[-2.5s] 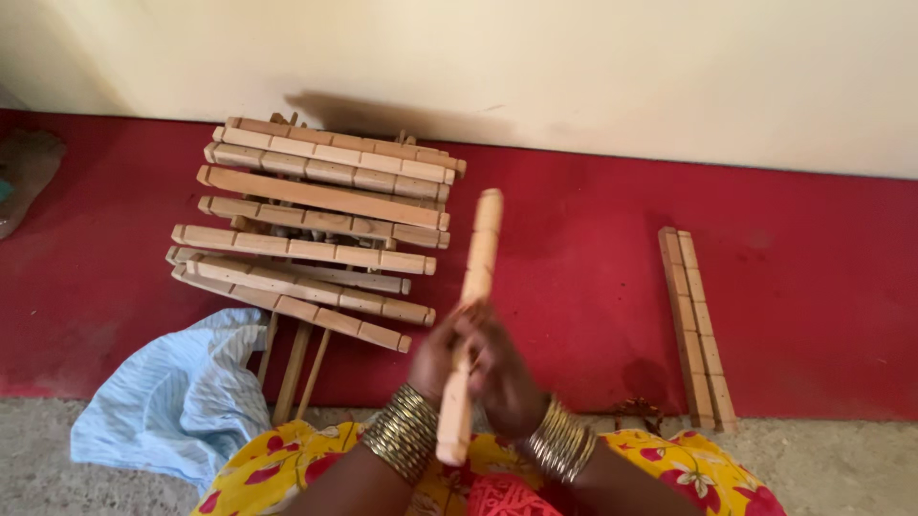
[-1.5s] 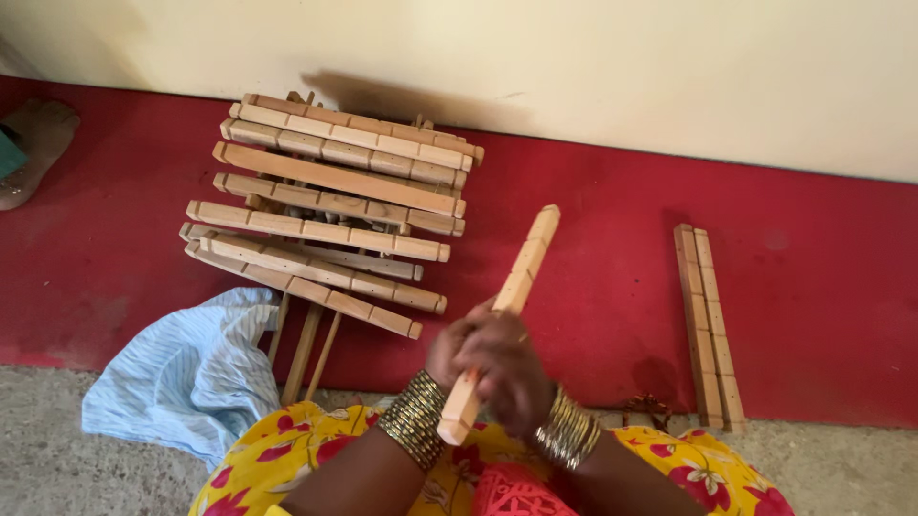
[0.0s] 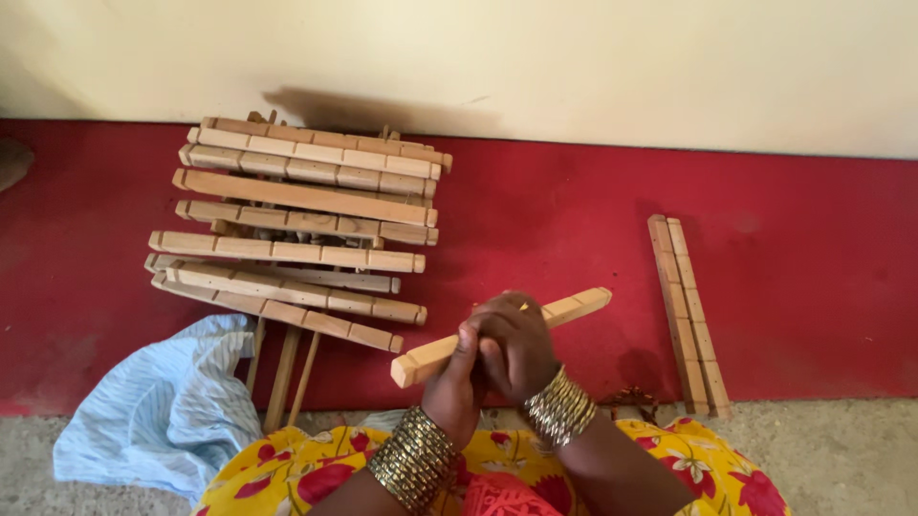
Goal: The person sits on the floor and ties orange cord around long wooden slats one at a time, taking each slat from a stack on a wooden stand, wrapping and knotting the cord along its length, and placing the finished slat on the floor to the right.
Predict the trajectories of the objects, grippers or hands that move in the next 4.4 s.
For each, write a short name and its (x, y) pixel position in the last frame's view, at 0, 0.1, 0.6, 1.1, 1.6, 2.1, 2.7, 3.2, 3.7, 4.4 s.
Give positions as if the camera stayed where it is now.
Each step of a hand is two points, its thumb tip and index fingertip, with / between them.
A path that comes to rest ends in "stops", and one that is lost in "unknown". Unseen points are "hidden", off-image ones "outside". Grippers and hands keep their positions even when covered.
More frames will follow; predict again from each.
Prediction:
long notched wooden slat: (502, 334) (503, 330) (482, 319) (462, 311) (461, 304) (466, 306) (468, 306) (479, 307) (490, 308) (487, 309)
small wad of orange cord: hidden hidden hidden (528, 292) hidden hidden hidden hidden (541, 320) (480, 331)
left hand: (460, 324)/(498, 322) (447, 322)/(491, 318) (434, 311)/(470, 305) (437, 309)/(444, 281) (393, 286)/(421, 267) (379, 277)/(419, 252) (389, 280)/(422, 256) (408, 283)/(432, 244) (425, 276)/(437, 274) (426, 309)/(425, 290)
right hand: (493, 335)/(482, 328) (511, 310)/(504, 315) (475, 311)/(470, 306) (535, 281)/(525, 278) (492, 304)/(487, 295) (459, 312)/(460, 289) (529, 289)/(517, 298) (418, 291)/(411, 280) (523, 318)/(534, 290) (492, 324)/(486, 292)

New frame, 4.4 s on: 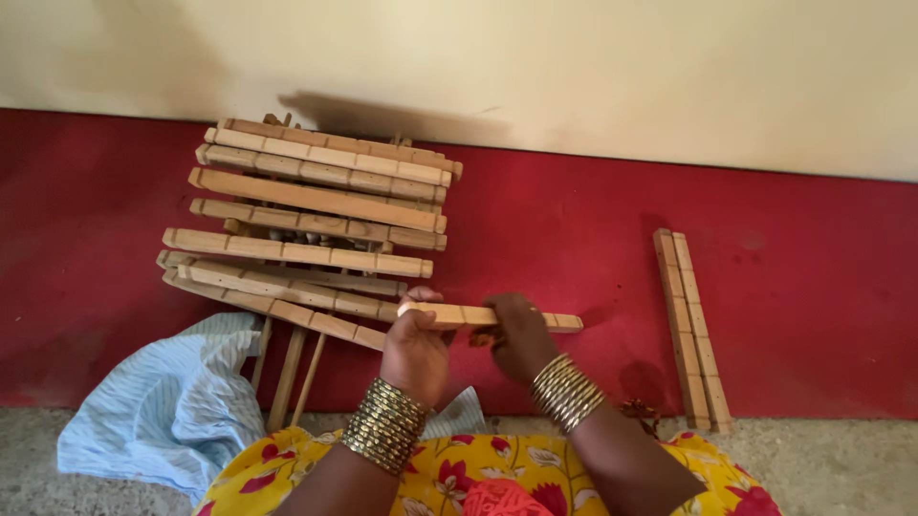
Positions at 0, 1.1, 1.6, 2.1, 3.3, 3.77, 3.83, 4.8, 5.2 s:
long notched wooden slat: (491, 317) (493, 314) (505, 318) (509, 309) (456, 258) (512, 344) (511, 347) (525, 335) (508, 322)
small wad of orange cord: (482, 338) (544, 301) hidden hidden hidden (504, 325) (506, 322) hidden hidden
left hand: (431, 314)/(430, 295) (434, 299)/(437, 296) (422, 293)/(447, 265) (487, 299)/(482, 274) (448, 299)/(465, 285) (472, 326)/(517, 345) (479, 323)/(520, 345) (517, 363)/(520, 349) (430, 320)/(490, 325)
right hand: (494, 332)/(490, 299) (553, 286)/(547, 308) (460, 292)/(456, 299) (565, 280)/(546, 303) (462, 386)/(450, 367) (515, 315)/(507, 318) (518, 316)/(509, 314) (512, 329)/(511, 328) (557, 283)/(549, 302)

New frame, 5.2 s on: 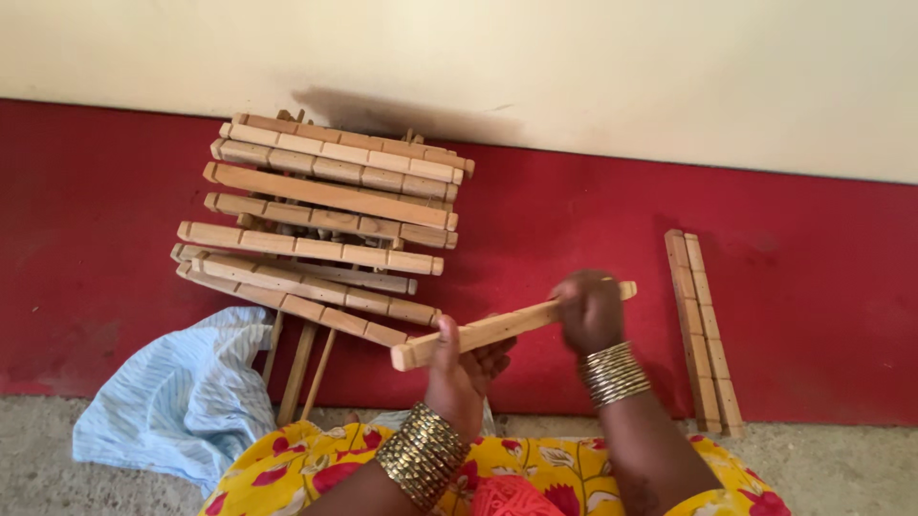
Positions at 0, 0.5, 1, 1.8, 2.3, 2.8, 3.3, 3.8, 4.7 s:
long notched wooden slat: (516, 321) (522, 336) (512, 322) (503, 323) (499, 328) (490, 318) (487, 308) (519, 311) (551, 324)
left hand: (439, 318)/(498, 324) (453, 325)/(508, 329) (447, 316)/(497, 328) (453, 311)/(490, 324) (474, 315)/(493, 319) (463, 307)/(486, 314) (421, 286)/(454, 294) (424, 290)/(449, 290) (465, 297)/(505, 304)
right hand: (567, 283)/(558, 302) (489, 340)/(489, 339) (549, 286)/(548, 308) (517, 298)/(514, 318) (560, 280)/(552, 300) (489, 311)/(486, 308) (530, 279)/(521, 290) (550, 298)/(549, 311) (527, 314)/(522, 302)

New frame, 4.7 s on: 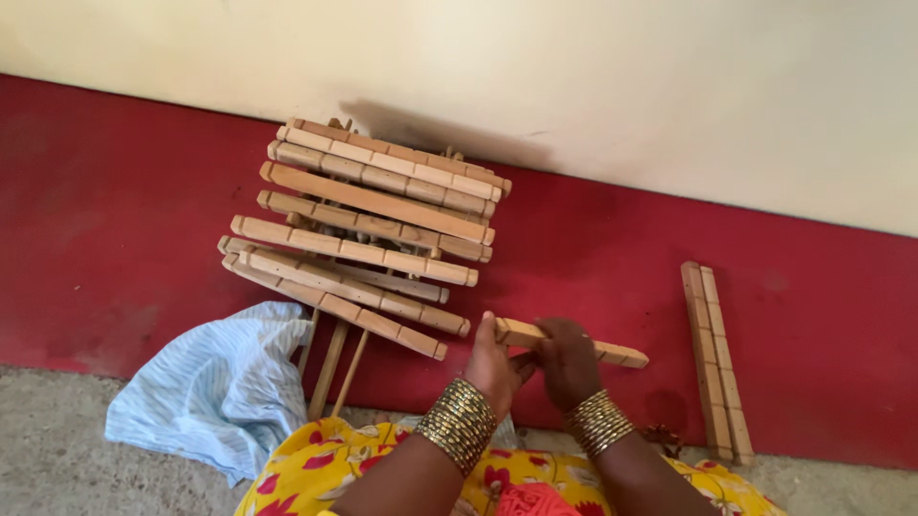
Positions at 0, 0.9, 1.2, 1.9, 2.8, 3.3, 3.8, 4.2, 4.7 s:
long notched wooden slat: (567, 344) (565, 339) (503, 303) (432, 278) (516, 364) (508, 340) (537, 377) (520, 366) (533, 372)
small wad of orange cord: hidden (570, 361) (523, 344) (530, 364) (499, 382) (520, 353) (540, 326) hidden hidden
left hand: (485, 311)/(521, 321) (523, 316)/(531, 320) (509, 319)/(532, 325) (467, 302)/(490, 302) (500, 327)/(535, 353) (462, 308)/(517, 323) (478, 333)/(547, 356) (462, 326)/(534, 345) (530, 394)/(547, 369)
right hand: (545, 332)/(538, 320) (569, 338)/(565, 335) (527, 353)/(526, 323) (538, 369)/(521, 332) (520, 421)/(502, 417) (504, 482)/(495, 471) (560, 338)/(543, 335) (507, 414)/(494, 407) (540, 371)/(524, 362)

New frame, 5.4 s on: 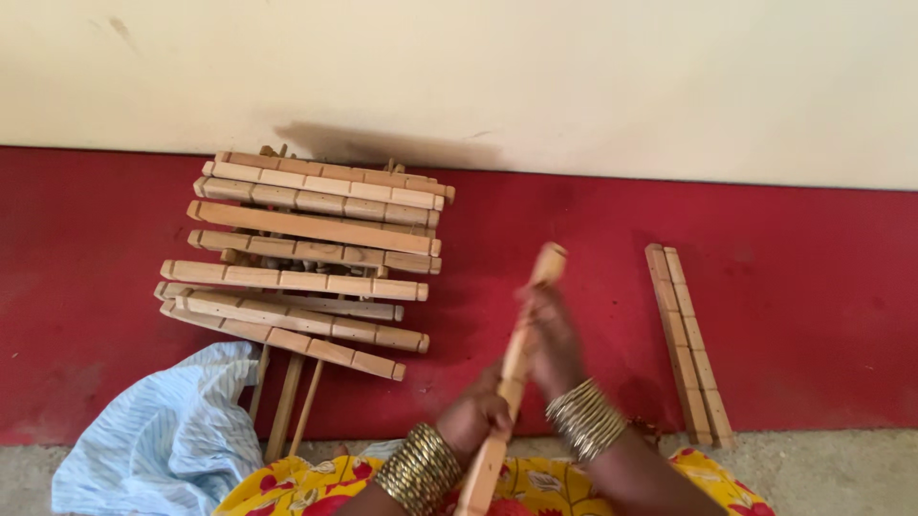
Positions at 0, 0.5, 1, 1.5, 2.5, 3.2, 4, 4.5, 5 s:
long notched wooden slat: (512, 380) (559, 396) (595, 350) (529, 294) (470, 333) (505, 329) (511, 328) (485, 324) (515, 348)
small wad of orange cord: hidden (623, 291) (692, 278) (532, 313) hidden (545, 329) (522, 339) (553, 331) hidden
left hand: (512, 421)/(516, 358) (521, 464)/(546, 392) (521, 400)/(510, 408) (495, 352)/(508, 353) (398, 312)/(420, 323) (434, 330)/(454, 318) (419, 324)/(466, 321) (389, 316)/(433, 306) (439, 332)/(467, 338)
right hand: (535, 306)/(527, 290) (636, 271)/(635, 268) (715, 273)/(689, 272) (510, 312)/(516, 300) (515, 331)/(510, 311) (535, 332)/(536, 318) (520, 331)/(521, 325) (544, 328)/(554, 316) (485, 355)/(479, 339)

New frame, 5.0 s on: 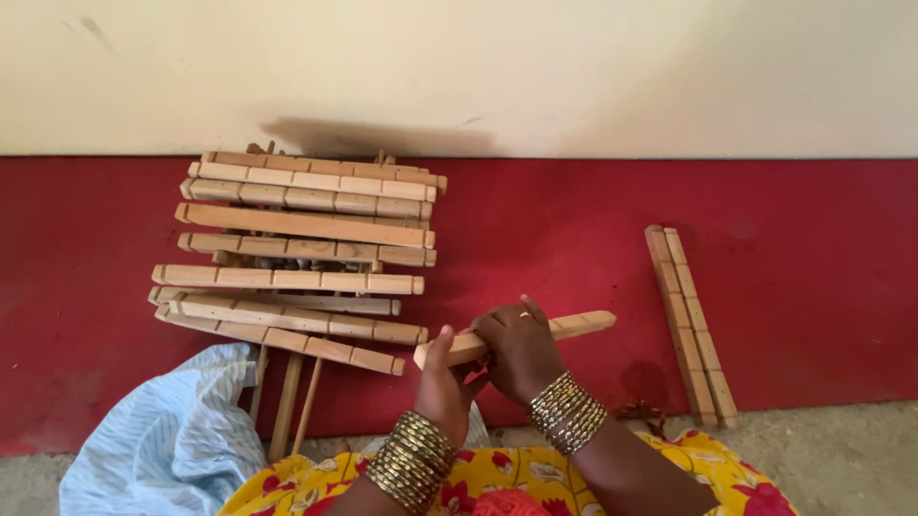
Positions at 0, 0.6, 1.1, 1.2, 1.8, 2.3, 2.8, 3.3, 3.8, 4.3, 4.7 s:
long notched wooden slat: (516, 337) (508, 328) (506, 324) (503, 325) (503, 327) (349, 315) (406, 284) (513, 347) (448, 310) (507, 338) (459, 305)
small wad of orange cord: hidden hidden (544, 332) (542, 332) (505, 340) (472, 347) (491, 347) (529, 294) (435, 359) (508, 273) (427, 357)
left hand: (439, 324)/(468, 329) (446, 330)/(466, 323) (449, 337)/(455, 314) (442, 329)/(454, 314) (424, 321)/(443, 317) (435, 323)/(441, 316) (402, 307)/(437, 311) (495, 344)/(518, 351) (438, 313)/(470, 326) (482, 334)/(502, 339) (450, 314)/(474, 321)
right hand: (487, 345)/(480, 330) (503, 336)/(506, 330) (536, 325)/(541, 305) (534, 324)/(541, 306) (532, 325)/(538, 311) (466, 340)/(472, 315) (503, 305)/(482, 321) (509, 286)/(506, 263) (448, 385)/(428, 369) (516, 288)/(499, 282) (440, 372)/(418, 348)

